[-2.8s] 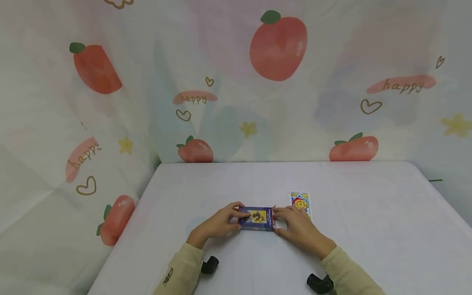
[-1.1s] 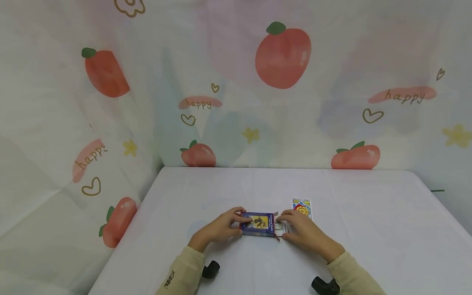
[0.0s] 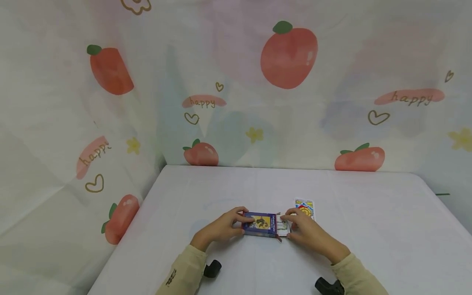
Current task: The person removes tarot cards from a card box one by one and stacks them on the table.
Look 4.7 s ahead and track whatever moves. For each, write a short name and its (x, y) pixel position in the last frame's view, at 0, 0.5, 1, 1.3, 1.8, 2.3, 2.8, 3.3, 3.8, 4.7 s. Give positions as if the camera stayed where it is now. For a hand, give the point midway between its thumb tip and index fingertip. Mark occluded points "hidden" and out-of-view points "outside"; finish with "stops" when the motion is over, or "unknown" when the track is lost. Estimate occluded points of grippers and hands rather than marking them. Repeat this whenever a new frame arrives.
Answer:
white tarot card with line drawing: (282, 225) (283, 225) (284, 225) (284, 225) (284, 223) (284, 223) (283, 223) (285, 222) (287, 221) (295, 216)
right hand: (291, 227) (293, 225) (293, 224) (295, 225) (293, 221) (293, 222) (294, 223) (297, 220) (301, 219) (313, 207)

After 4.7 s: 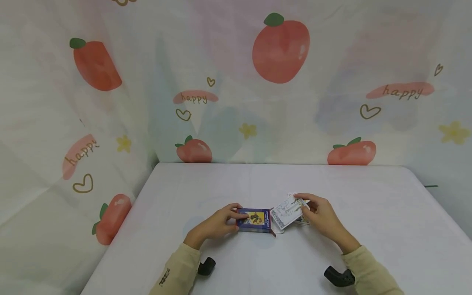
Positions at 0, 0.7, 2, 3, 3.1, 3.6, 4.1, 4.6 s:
white tarot card with line drawing: (288, 211) (294, 206) (307, 203) (310, 204) (310, 203) (305, 205) (304, 208) (303, 210)
right hand: (306, 202) (313, 195) (320, 192) (321, 192) (320, 192) (319, 196) (317, 202) (316, 205)

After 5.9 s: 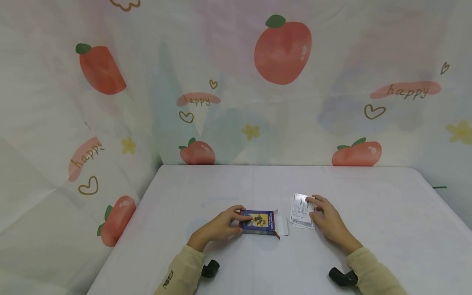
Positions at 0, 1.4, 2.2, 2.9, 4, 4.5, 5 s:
right hand: (317, 205) (296, 213) (283, 222) stops

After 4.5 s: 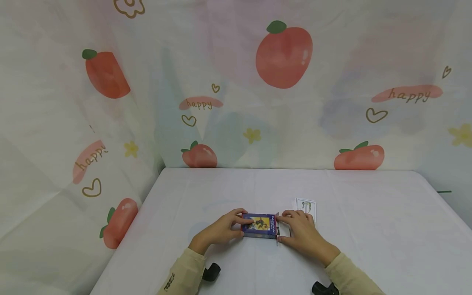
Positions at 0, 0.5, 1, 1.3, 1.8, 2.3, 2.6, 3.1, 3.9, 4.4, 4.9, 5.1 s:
tarot card with blue figures and black emblem: hidden hidden (280, 227) (281, 227) (283, 227) (284, 227) (284, 228) (284, 228) (287, 223) (290, 221) (293, 217) (296, 213)
right hand: (285, 227) (285, 227) (287, 227) (290, 226) (294, 225) (296, 225) (296, 224) (293, 228) (299, 222) (304, 217) (310, 205) (313, 200)

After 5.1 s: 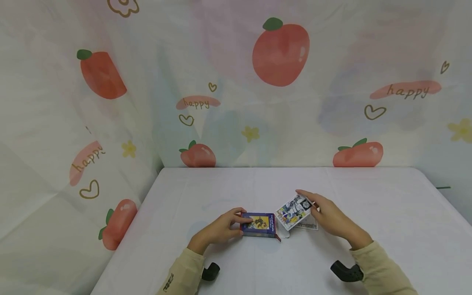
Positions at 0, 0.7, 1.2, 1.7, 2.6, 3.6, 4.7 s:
tarot card with blue figures and black emblem: (294, 211) (300, 206) (303, 206) (304, 206) (307, 204) (309, 206) (309, 207)
right hand: (311, 198) (315, 193) (315, 194) (316, 194) (321, 191) stops

